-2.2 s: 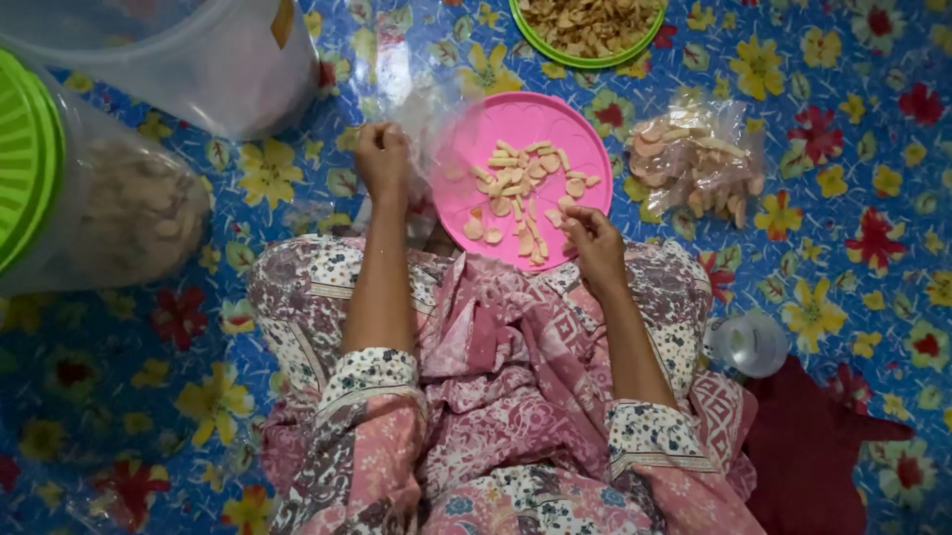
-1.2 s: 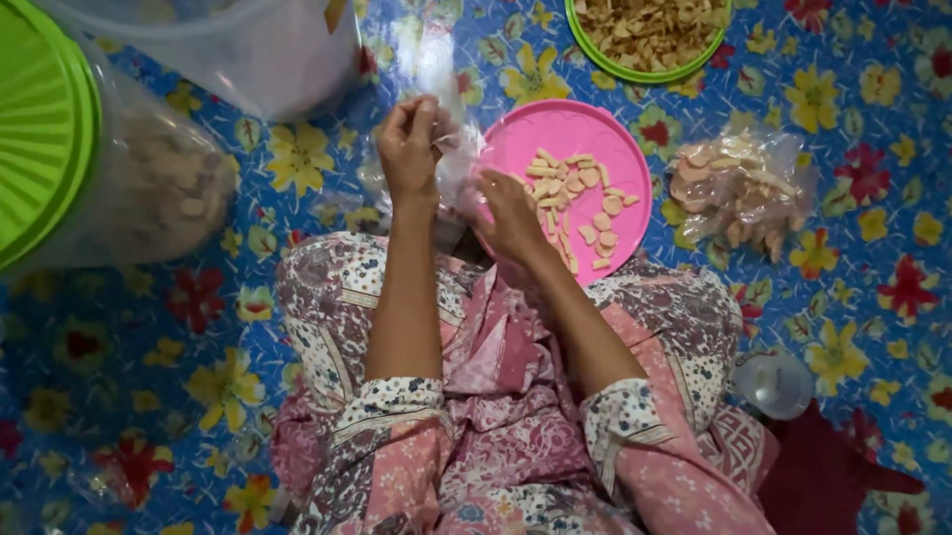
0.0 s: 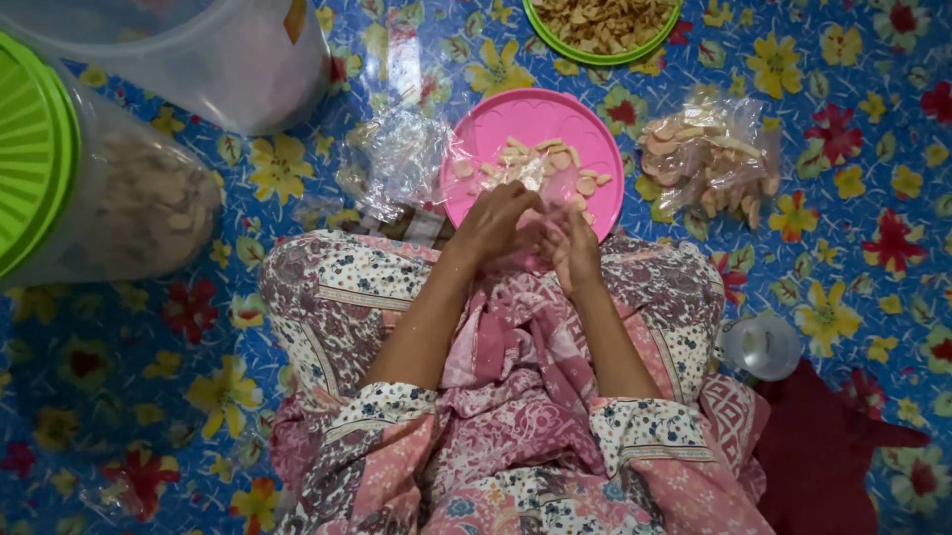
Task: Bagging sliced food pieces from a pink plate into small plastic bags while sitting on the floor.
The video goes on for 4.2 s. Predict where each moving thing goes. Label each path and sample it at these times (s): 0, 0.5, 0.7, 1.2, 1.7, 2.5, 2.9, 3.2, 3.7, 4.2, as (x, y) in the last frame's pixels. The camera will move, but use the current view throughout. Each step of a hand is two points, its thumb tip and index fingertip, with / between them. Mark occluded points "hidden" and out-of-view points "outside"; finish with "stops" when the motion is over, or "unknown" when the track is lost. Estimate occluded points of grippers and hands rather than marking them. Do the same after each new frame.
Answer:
small clear plastic bag: (541, 199) (541, 205) (543, 206) (535, 191) (506, 192) (461, 180) (452, 159) (476, 181) (546, 183) (531, 205)
bunch of empty clear plastic bags: (399, 160) (399, 160) (399, 160) (399, 160) (409, 129) (404, 142) (396, 149) (402, 158) stops
left hand: (527, 242)/(538, 214) (535, 235)/(537, 227) (535, 230)/(536, 226) (442, 143)/(444, 143) (371, 124)/(373, 128) (383, 118)/(380, 118) (423, 125)/(421, 125) (439, 131)/(440, 132) (394, 125)/(390, 112) (524, 181)/(504, 129)
right hand: (576, 205)/(559, 202) (562, 211)/(563, 212) (570, 214)/(566, 215) (589, 216)/(578, 219) (533, 209)/(527, 210) (468, 228)/(491, 188) (460, 188)/(478, 144) (502, 179)/(502, 173) (568, 200)/(569, 199) (570, 214)/(567, 217)

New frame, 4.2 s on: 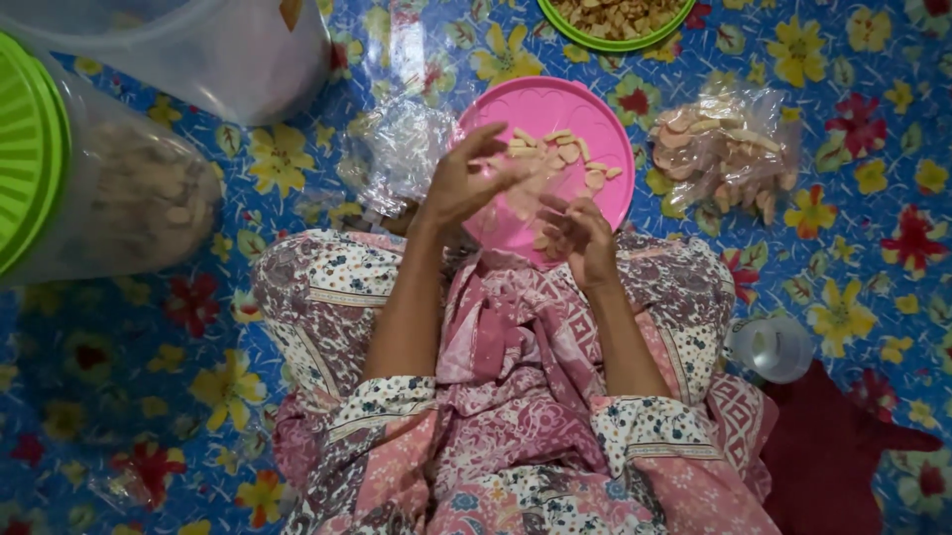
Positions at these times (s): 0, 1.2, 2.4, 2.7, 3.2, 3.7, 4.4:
left hand: (528, 180)/(507, 124) (548, 206)/(534, 188) (439, 158)/(438, 159) (518, 205)/(518, 195) (542, 221)/(539, 216) (536, 212)/(528, 209) (532, 207)/(538, 191)
right hand: (576, 212)/(572, 215) (572, 210)/(572, 205) (565, 217)/(555, 205) (542, 224)/(540, 208) (537, 228)/(537, 222) (552, 217)/(561, 213) (569, 237)/(561, 226)

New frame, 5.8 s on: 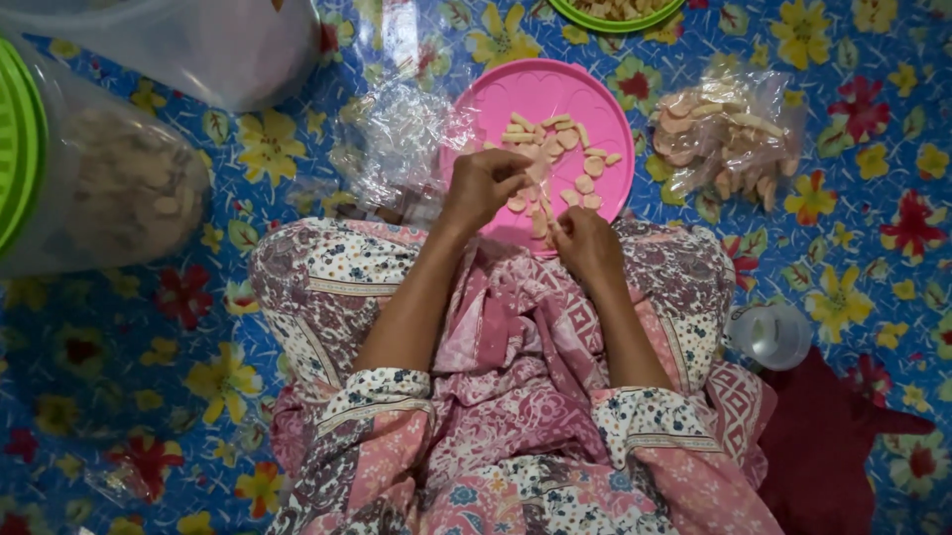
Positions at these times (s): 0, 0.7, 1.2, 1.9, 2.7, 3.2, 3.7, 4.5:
small clear plastic bag: (535, 184) (544, 211) (545, 211) (524, 191) (533, 191) (543, 199) stops
left hand: (526, 181)/(530, 160) (539, 220)/(545, 201) (543, 220)/(543, 199) (516, 173)/(519, 151) (524, 194)/(529, 170) (535, 205)/(542, 184) (543, 208)/(545, 182) (545, 206)/(552, 178)
right hand: (552, 234)/(560, 231) (553, 220)/(559, 200) (557, 222)/(574, 190) (555, 220)/(558, 206) (550, 209)/(560, 199) (559, 204)/(568, 195) (563, 205)/(562, 207) (552, 201)/(552, 198)

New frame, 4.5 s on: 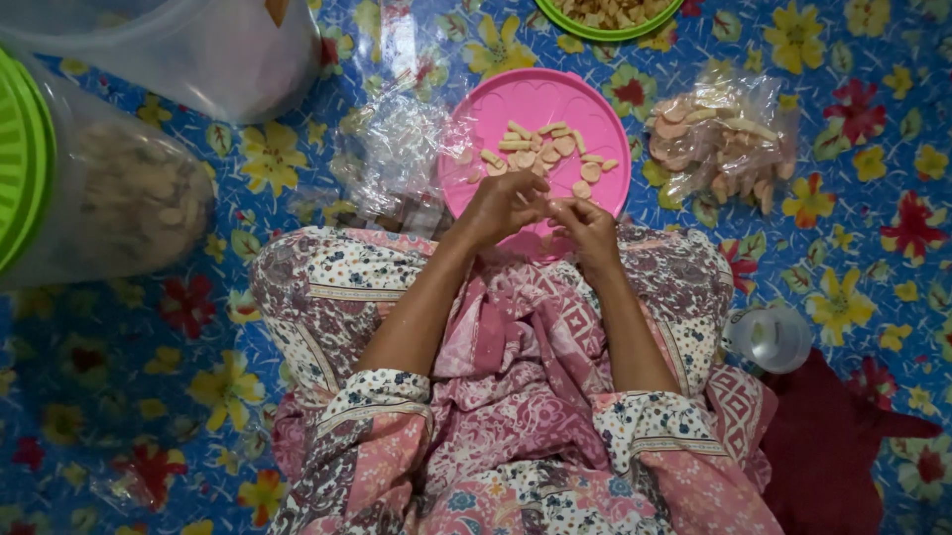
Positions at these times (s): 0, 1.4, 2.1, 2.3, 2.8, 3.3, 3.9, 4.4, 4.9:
small clear plastic bag: (541, 205) (512, 185) (521, 179) (525, 179) (534, 192) (538, 197) stops
left hand: (544, 212)/(551, 185) (498, 173)/(496, 144) (511, 180)/(513, 150) (514, 182)/(516, 153) (520, 193)/(525, 167) (528, 207)/(534, 179) (530, 209)/(538, 180) (537, 213)/(546, 177) (536, 214)/(545, 177)
right hand: (551, 207)/(551, 204) (547, 217)/(547, 206) (521, 207)/(528, 198) (524, 212)/(531, 203) (546, 205)/(555, 193) (551, 210)/(557, 198) (550, 209)/(555, 198) (541, 206)/(546, 195) (545, 204)/(554, 202)

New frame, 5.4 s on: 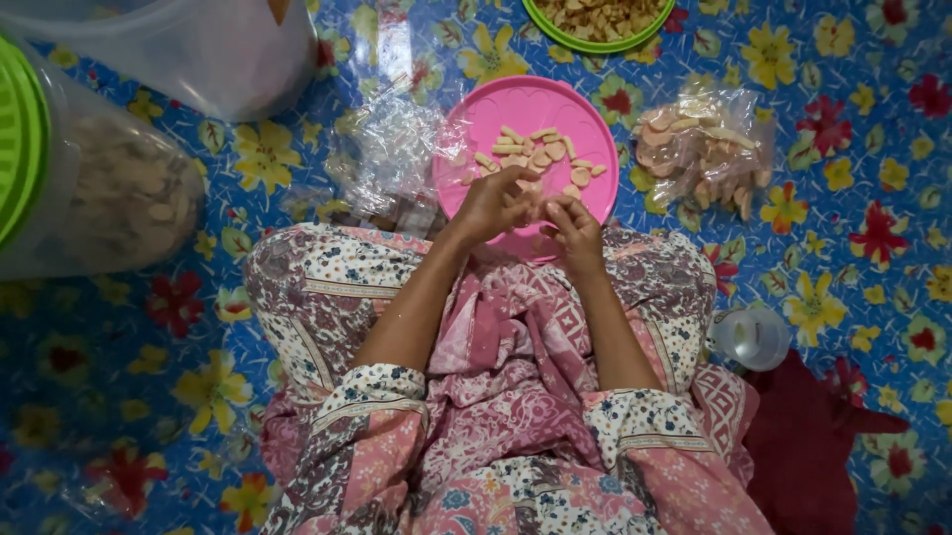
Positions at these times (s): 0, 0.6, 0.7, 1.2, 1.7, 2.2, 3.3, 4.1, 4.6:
small clear plastic bag: (537, 201) (536, 204) (535, 203) (533, 197) (535, 197) (533, 202) (537, 197) (520, 182) (528, 193)
left hand: (530, 206)/(541, 179) (530, 212)/(538, 184) (531, 204)/(538, 182) (530, 199)/(535, 169) (535, 213)/(542, 176) (532, 220)/(542, 180) (530, 209)/(539, 167) (513, 181)/(515, 146) (520, 202)/(528, 172)
right hand: (548, 206)/(549, 202) (547, 210)/(548, 203) (543, 213)/(548, 198) (541, 208)/(545, 193) (542, 206)/(548, 191) (540, 210)/(548, 196) (533, 212)/(557, 197) (518, 232)/(514, 221) (536, 204)/(542, 195)

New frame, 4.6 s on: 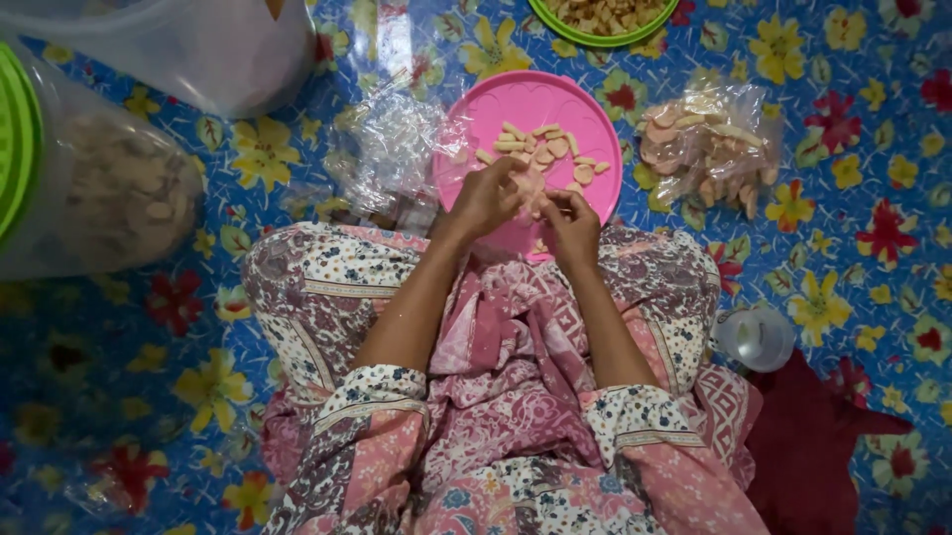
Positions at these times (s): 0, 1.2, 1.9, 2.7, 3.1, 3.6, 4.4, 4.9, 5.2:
small clear plastic bag: (530, 192) (529, 197) (533, 190) (536, 201) (534, 203) (532, 205) (529, 204) (528, 200) (560, 209)
left hand: (521, 201)/(529, 170) (533, 216)/(533, 176) (521, 206)/(526, 180) (528, 215)/(528, 197) (532, 212)/(534, 188) (538, 200)/(537, 191) (525, 186)/(526, 188) (523, 175)/(526, 187) (518, 163)/(517, 169)
right hand: (538, 203)/(544, 194) (536, 207)/(543, 192) (546, 196)/(555, 195) (531, 210)/(553, 194) (538, 205)/(540, 196) (539, 200)/(543, 198) (538, 204)/(543, 208) (545, 211)/(547, 209) (575, 225)/(581, 209)

